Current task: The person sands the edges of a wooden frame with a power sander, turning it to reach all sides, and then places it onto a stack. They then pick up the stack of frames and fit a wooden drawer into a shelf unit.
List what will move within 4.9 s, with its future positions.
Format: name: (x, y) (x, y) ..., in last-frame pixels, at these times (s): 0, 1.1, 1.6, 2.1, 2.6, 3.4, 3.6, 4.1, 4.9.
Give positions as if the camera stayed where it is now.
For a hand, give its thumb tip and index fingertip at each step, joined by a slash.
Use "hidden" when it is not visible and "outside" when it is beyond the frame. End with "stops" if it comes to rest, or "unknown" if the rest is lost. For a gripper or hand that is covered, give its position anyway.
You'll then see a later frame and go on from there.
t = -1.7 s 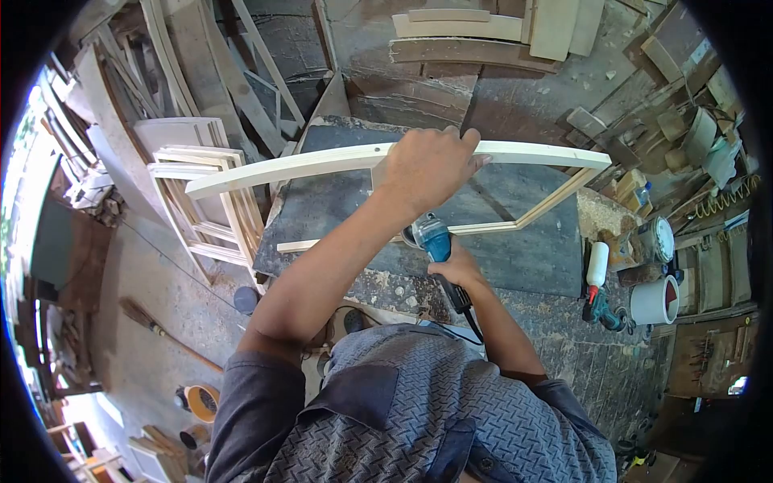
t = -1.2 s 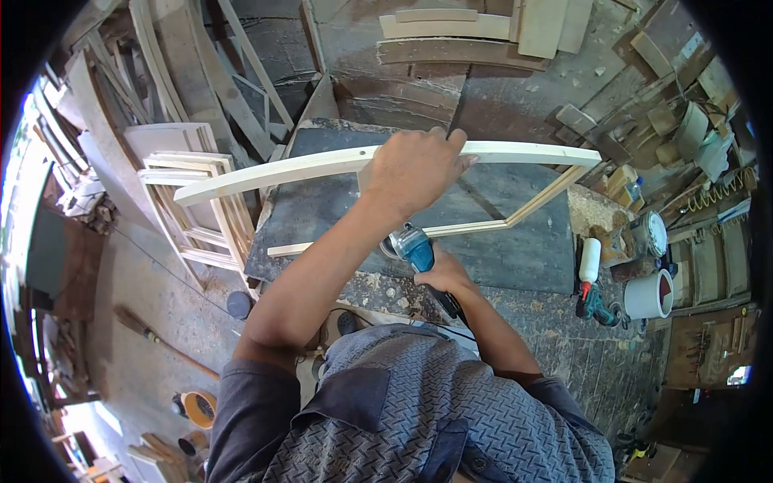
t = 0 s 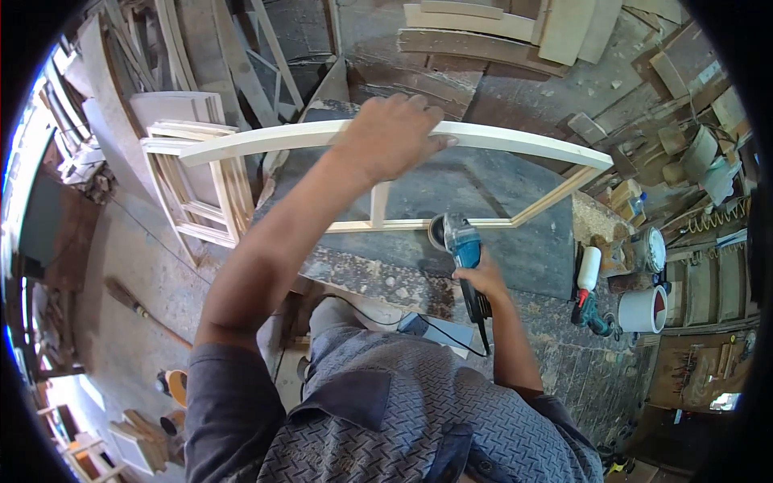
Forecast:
light wooden frame with crossbar: (380, 193) (276, 163) (284, 155) (282, 157) (296, 160) (454, 80) (452, 146) (449, 153) (438, 144)
blue corded power sander: (465, 248) (295, 252) (349, 249) (282, 257) (377, 299) (469, 339) (443, 303) (398, 257) (444, 260)
left hand: (450, 141)/(427, 120) (240, 154)/(237, 140) (244, 154)/(239, 141) (243, 149)/(240, 136) (188, 85)/(221, 82) (499, 105)/(450, 101) (482, 162)/(446, 146) (478, 144)/(448, 158) (472, 132)/(443, 150)
right hand: (458, 271)/(475, 246) (286, 274)/(310, 238) (328, 268)/(364, 246) (274, 276)/(301, 242) (358, 324)/(395, 291) (440, 360)/(470, 336) (422, 321)/(456, 291) (386, 284)/(414, 255) (425, 281)/(453, 259)

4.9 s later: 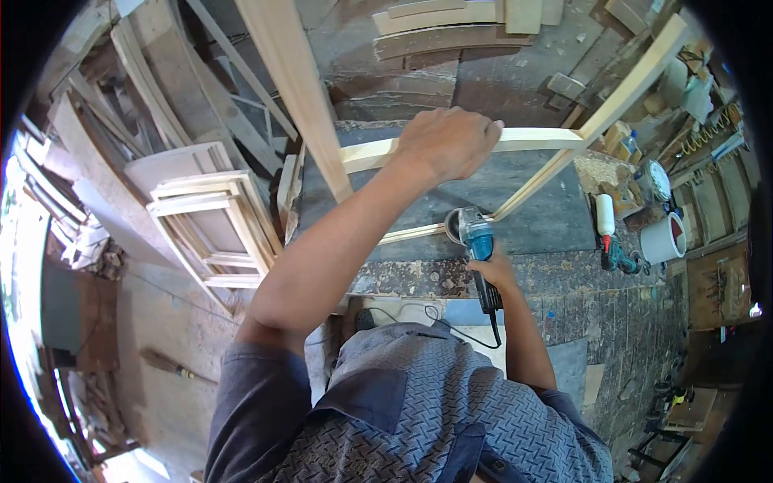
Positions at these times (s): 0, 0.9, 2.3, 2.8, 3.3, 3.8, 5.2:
light wooden frame with crossbar: (483, 141) (478, 147) (559, 439) outside outside (562, 451) (522, 481)
blue corded power sander: (479, 243) (418, 251) (511, 370) (486, 438) (491, 430) (596, 375) (540, 408)
right hand: (468, 266)/(487, 240) (418, 278)/(431, 239) (492, 403)/(508, 359) (470, 465)/(517, 414) (476, 459)/(519, 400) (568, 403)/(601, 355) (518, 438)/(562, 384)

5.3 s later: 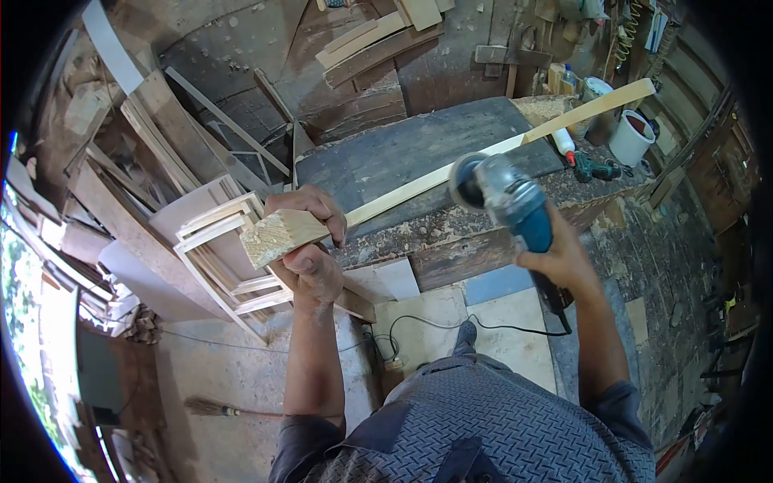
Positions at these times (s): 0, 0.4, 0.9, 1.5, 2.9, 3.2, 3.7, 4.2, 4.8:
light wooden frame with crossbar: (432, 179) (415, 182) (404, 155) (405, 95) (408, 72) (441, 73) (421, 108) (389, 103) (372, 104)
blue corded power sander: (528, 219) (531, 209) (461, 270) (555, 257) (533, 225) (527, 228) (462, 199) (395, 187) (356, 203)
left hand: (292, 271)/(319, 205) (294, 267)/(316, 201) (241, 143)/(289, 150) (379, 119)/(391, 92) (328, 147)/(322, 144) (364, 79)/(349, 77) (343, 105)/(331, 119) (317, 109)/(314, 122) (322, 114)/(312, 123)
right hand: (520, 257)/(532, 194) (520, 245)/(532, 198) (470, 314)/(466, 238) (548, 288)/(556, 253) (525, 249)/(534, 224) (519, 253)/(529, 229) (458, 221)/(463, 198) (395, 205)/(405, 184) (359, 219)/(366, 193)

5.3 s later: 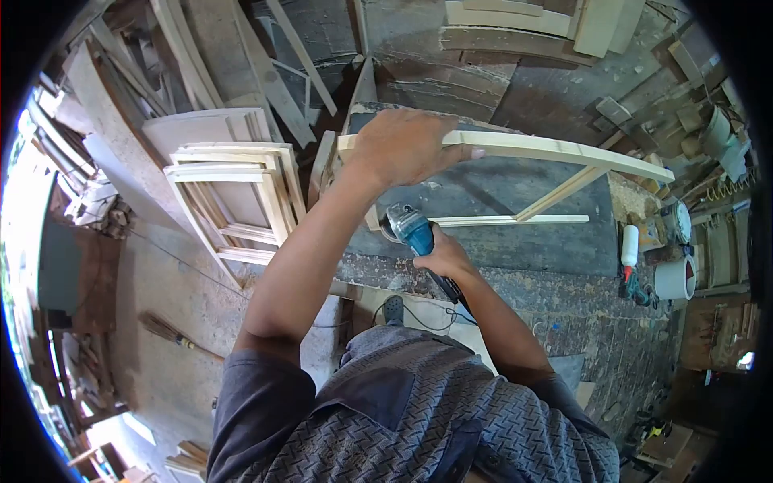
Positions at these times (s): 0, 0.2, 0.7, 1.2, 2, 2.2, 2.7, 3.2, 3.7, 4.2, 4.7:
light wooden frame with crossbar: (556, 196) (563, 193) (575, 194) (568, 192) (587, 195) (587, 196) (582, 194) (578, 193) (580, 194) (583, 196) (540, 180)
blue corded power sander: (418, 235) (442, 243) (517, 243) (499, 238) (520, 276) (573, 258) (574, 237) (594, 235) (565, 233) (607, 238) (627, 278)
left hand: (481, 156)/(446, 125) (483, 156)/(447, 126) (484, 154)/(443, 126) (484, 154)/(444, 125) (495, 128)/(449, 130) (480, 104)/(429, 135) (482, 115)/(434, 124) (477, 116)/(435, 128) (475, 116)/(433, 127) (476, 115)/(440, 123) (384, 187)/(352, 180)
right hand: (416, 263)/(433, 225) (439, 269)/(455, 232) (503, 266)/(523, 242) (488, 262)/(508, 236) (519, 305)/(528, 268) (563, 280)/(575, 256) (569, 259)/(578, 233) (588, 252)/(597, 236) (562, 256)/(568, 232) (599, 254)/(607, 239) (619, 289)/(624, 278)

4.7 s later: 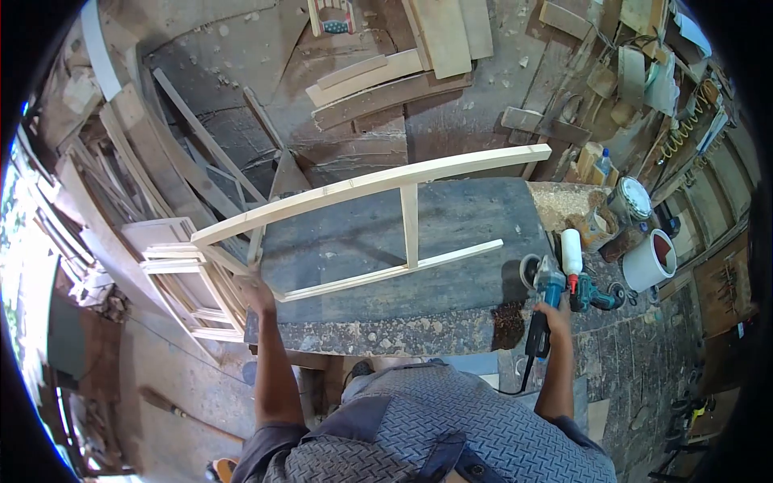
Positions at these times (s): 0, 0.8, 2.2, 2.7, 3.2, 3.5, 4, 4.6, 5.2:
light wooden frame with crossbar: (409, 223) (319, 248) (220, 304) (201, 304) (206, 306) (201, 311) (199, 306) (223, 296) (230, 284)
blue corded power sander: (550, 291) (496, 313) (310, 285) (403, 260) (428, 242) (389, 261) (415, 258) (337, 276) (326, 280)
left hand: (253, 265)/(237, 263) (317, 6)/outside (159, 167)/(178, 146) (152, 167)/(171, 143) (160, 173)/(170, 149) (167, 164)/(176, 146) (158, 148)/(170, 140) (165, 160)/(183, 143) (183, 123)/(196, 112)
right hand: (538, 306)/(549, 292) (484, 341)/(497, 308) (305, 316)/(318, 255) (388, 294)/(413, 249) (410, 272)/(437, 231) (373, 297)/(401, 250) (399, 295)/(423, 245) (328, 313)/(349, 258) (324, 321)/(339, 259)

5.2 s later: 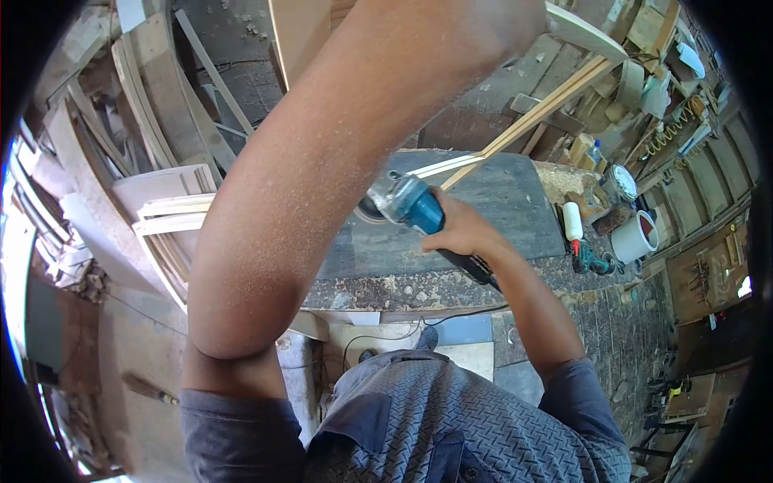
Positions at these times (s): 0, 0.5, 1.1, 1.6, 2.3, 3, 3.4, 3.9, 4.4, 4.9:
light wooden frame with crossbar: (435, 168) (395, 175) (472, 177) (485, 193) (498, 190) (539, 181) (537, 176) (551, 163) (543, 135) (522, 130)
blue corded power sander: (422, 210) (505, 188) (612, 205) (599, 191) (599, 187) (612, 185) (613, 177) (553, 223) (507, 223) (510, 230)
left hand: (506, 12)/(486, 9) (512, 11)/(475, 3) (572, 166)/(589, 47) (562, 191)/(609, 75) (556, 178)/(605, 51) (565, 177)/(602, 56) (565, 170)/(596, 46) (550, 88)/(576, 14) (511, 31)/outside (487, 12)/outside
right hand: (424, 249)/(429, 193) (501, 217)/(511, 180) (634, 204)/(616, 179) (628, 187)/(605, 166) (628, 181)/(607, 167) (638, 181)/(613, 167) (636, 174)/(612, 159) (562, 213)/(549, 210) (518, 222)/(500, 208) (517, 253)/(505, 254)

